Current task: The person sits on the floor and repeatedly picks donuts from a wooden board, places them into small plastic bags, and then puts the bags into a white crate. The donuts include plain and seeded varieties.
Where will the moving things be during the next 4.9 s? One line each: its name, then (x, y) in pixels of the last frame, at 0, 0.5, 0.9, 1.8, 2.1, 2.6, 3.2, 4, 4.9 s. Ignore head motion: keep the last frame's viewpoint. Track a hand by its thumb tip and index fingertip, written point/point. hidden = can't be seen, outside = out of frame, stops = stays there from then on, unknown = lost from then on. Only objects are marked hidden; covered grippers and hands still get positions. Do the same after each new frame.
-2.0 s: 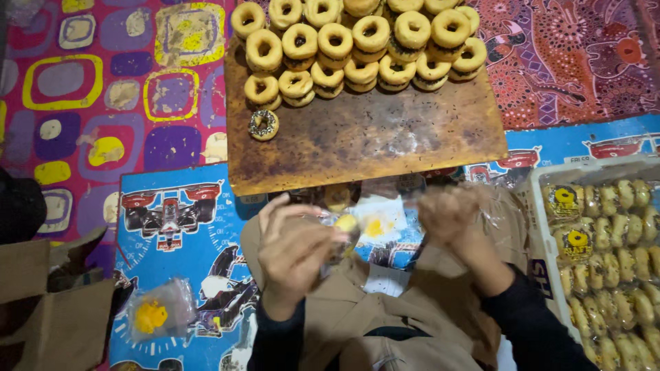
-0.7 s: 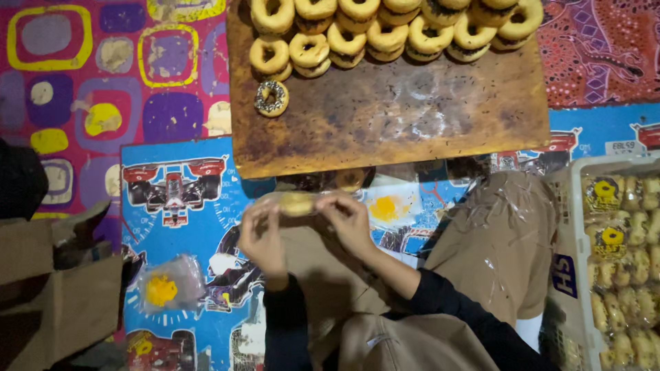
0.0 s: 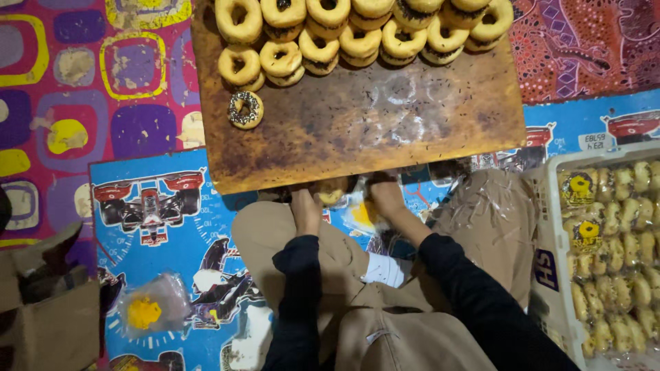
sprinkled donut: (245, 109) (245, 109) (245, 109) (296, 202) (321, 206) (386, 251) (313, 325) (326, 206) (330, 206)
clear bag with yellow logo: (364, 211) (378, 202) (335, 201) (279, 201) (315, 214) (385, 261) (311, 336) (326, 206) (330, 206)
clear bag with yellow logo: hidden hidden hidden hidden hidden hidden (367, 239) (361, 214) (439, 203)
left hand: (319, 190)/(310, 190) (386, 201)/(388, 203) (321, 214)/(301, 194) (257, 202)/(264, 170) (326, 200)/(318, 178) (382, 258)/(373, 255) (288, 283)/(292, 279) (311, 209)/(306, 208) (441, 256)/(436, 242)
right hand: (369, 198)/(374, 191) (384, 226)/(381, 216) (341, 256)/(331, 213) (303, 220)/(307, 187) (345, 219)/(342, 202) (401, 250)/(389, 238) (437, 221)/(418, 197) (372, 199)/(377, 192) (416, 238)/(416, 210)

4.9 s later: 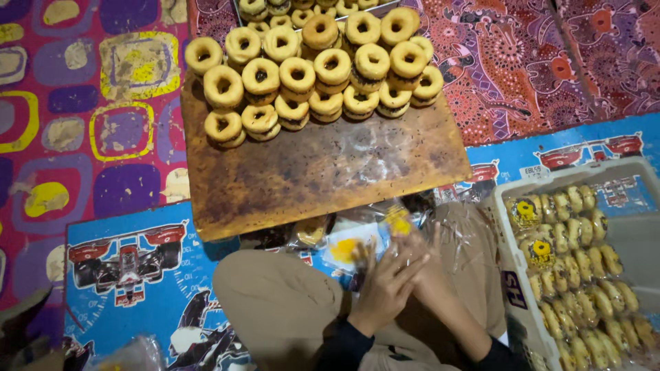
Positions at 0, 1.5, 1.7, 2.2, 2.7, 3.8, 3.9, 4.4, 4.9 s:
sprinkled donut: (407, 59) (301, 226) (317, 243) (347, 273) (328, 280) (288, 286) (275, 293) (238, 265) (298, 292)
clear bag with yellow logo: (398, 222) (290, 227) (313, 247) (347, 281) (327, 288) (287, 282) (272, 287) (238, 265) (298, 292)
left hand: (412, 275)/(406, 263) (292, 224)/(281, 193) (310, 238)/(280, 224) (349, 296)/(344, 285) (341, 308)/(329, 309) (256, 256)/(259, 257) (246, 256)/(252, 260) (222, 274)/(219, 278) (272, 297)/(259, 284)
right hand: (390, 264)/(387, 238) (336, 247)/(325, 220) (340, 237)/(343, 227) (371, 294)/(363, 280) (341, 306)/(340, 289) (293, 254)/(289, 246) (286, 255)/(283, 254) (263, 257)/(261, 255) (318, 295)/(308, 282)

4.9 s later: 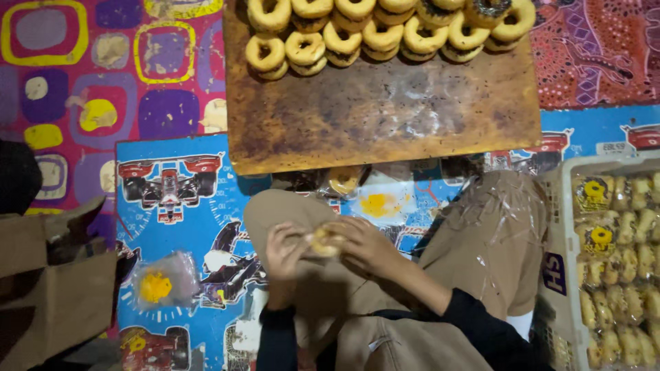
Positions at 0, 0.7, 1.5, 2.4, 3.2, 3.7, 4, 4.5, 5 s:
sprinkled donut: (326, 241) (418, 228) (624, 304) (612, 301) stops
wooden board with donuts: (382, 74) (382, 74) (382, 74) (382, 74) (370, 71) (373, 106) (364, 114) (383, 104) (377, 110)
clear bag with yellow logo: (326, 241) (418, 228) (624, 304) (612, 301) stops
left hand: (300, 242)/(288, 227) (372, 208)/(386, 200) (391, 211)/(387, 191) (519, 277)/(520, 247) (316, 159)/(320, 160) (292, 182)/(299, 185) (263, 160)/(259, 159) (271, 72)/(248, 66) (290, 250)/(287, 237)
right hand: (345, 247)/(337, 233) (424, 225)/(422, 210) (639, 303)/(647, 299) (526, 309)/(575, 267) (628, 346)/outside (521, 160)/(522, 158) (483, 210)/(479, 220) (364, 242)/(360, 245) (568, 165)/(558, 158)

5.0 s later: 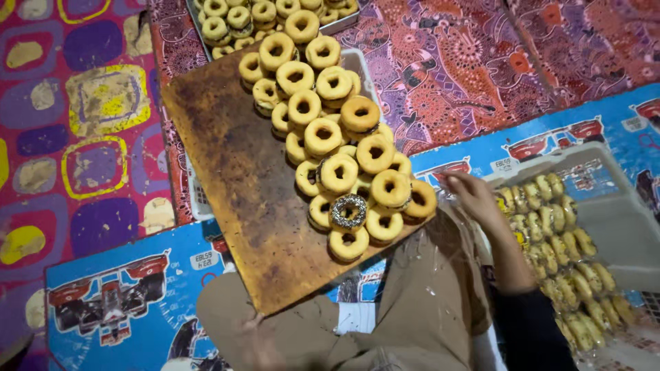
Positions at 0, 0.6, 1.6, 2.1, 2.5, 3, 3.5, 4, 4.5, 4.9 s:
wooden board with donuts: (294, 165) (306, 141) (327, 132) (312, 124) (281, 122) (294, 122) (291, 129) (284, 127) (290, 128) (291, 134)
left hand: (243, 318)/(238, 305) (211, 254)/(211, 249) (324, 279)/(314, 266) (230, 256)/(217, 243) (148, 193)/(142, 188) (182, 194)/(189, 174) (232, 254)/(237, 229) (201, 243)/(206, 224) (236, 246)/(239, 234) (339, 256)/(315, 244)
right hand: (452, 177)/(445, 172) (412, 222)/(407, 215) (472, 89)/(466, 90) (445, 142)/(447, 135) (406, 194)/(398, 189) (382, 197)/(361, 191) (415, 157)/(394, 155) (405, 162)/(403, 158) (405, 173)/(400, 173) (341, 254)/(352, 226)

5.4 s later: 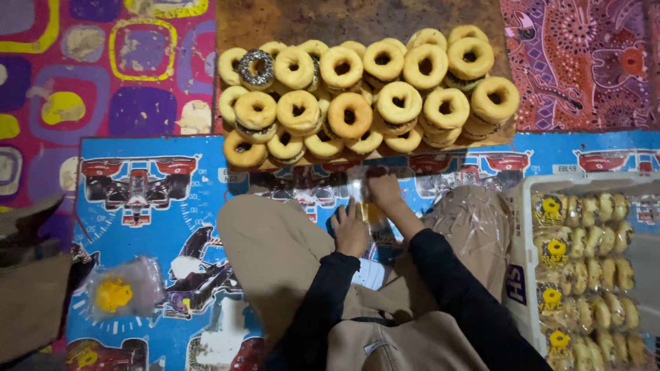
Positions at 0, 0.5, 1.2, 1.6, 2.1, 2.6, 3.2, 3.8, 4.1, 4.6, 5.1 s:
sprinkled donut: (255, 109) (255, 109) (248, 125) (231, 183) (266, 218) (344, 279) (328, 264) (297, 216) (298, 237) (312, 221) (327, 203)
clear bag with yellow logo: (366, 201) (363, 199) (197, 241) (206, 217) (265, 213) (345, 275) (328, 264) (297, 213) (298, 237) (312, 221) (327, 203)
clear bag with yellow logo: hidden hidden (371, 213) (371, 213) (371, 213) (371, 213) (371, 213) (371, 213) (371, 213) (367, 212) (305, 214)
left hand: (365, 224)/(358, 204) (388, 224)/(391, 215) (171, 241)/(178, 230) (174, 224)/(190, 197) (255, 213)/(267, 178) (323, 252)/(330, 248) (331, 299)/(337, 281) (277, 216)/(275, 210) (283, 241)/(281, 246) (353, 198)/(336, 186) (279, 208)/(295, 194)
right hand: (370, 188)/(371, 182) (381, 222)/(372, 205) (269, 130)/(251, 114) (264, 196)/(250, 152) (313, 241)/(298, 203) (354, 268)/(345, 258) (361, 274)/(361, 265) (314, 213)/(312, 213) (338, 226)/(333, 230) (373, 207)/(372, 207) (318, 269)/(301, 232)

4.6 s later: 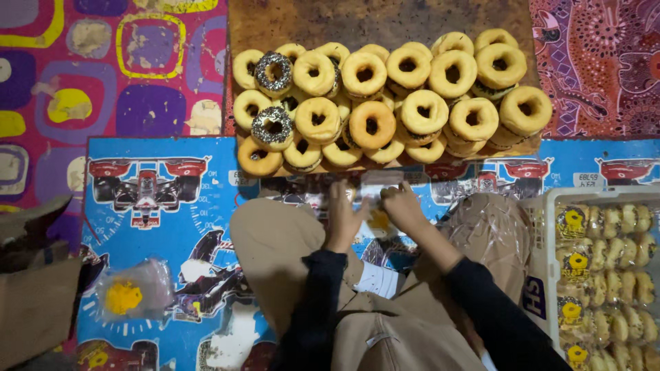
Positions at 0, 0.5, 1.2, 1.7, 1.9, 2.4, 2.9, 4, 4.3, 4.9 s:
sprinkled donut: (324, 223) (340, 205) (340, 205) (340, 205) (340, 205) (340, 205) (340, 205) (351, 186) (352, 194) (499, 308)
sprinkled donut: (318, 118) (318, 118) (312, 234) (304, 221) (364, 271) (376, 268) (333, 297) hidden hidden hidden
clear bag with yellow logo: (324, 223) (340, 205) (340, 205) (340, 205) (340, 205) (340, 205) (340, 205) (351, 186) (352, 194) (499, 308)
clear bag with yellow logo: (378, 211) (318, 217) (274, 209) (298, 224) (364, 269) (376, 273) (329, 295) hidden hidden hidden
left hand: (365, 198)/(348, 185) (291, 210)/(307, 195) (250, 207)/(265, 182) (301, 231)/(279, 199) (330, 235)/(349, 232) (370, 310)/(365, 310) (307, 237)/(310, 238) (357, 195)/(346, 174) (359, 213)/(359, 193) (526, 294)/(528, 278)
right hand: (385, 207)/(384, 207) (331, 275)/(314, 236) (325, 258)/(327, 219) (318, 256)/(320, 234) (360, 266)/(355, 258) (386, 306)/(379, 296) (427, 247)/(426, 210) (410, 227)/(410, 216) (422, 290)/(416, 282) (511, 328)/(561, 302)

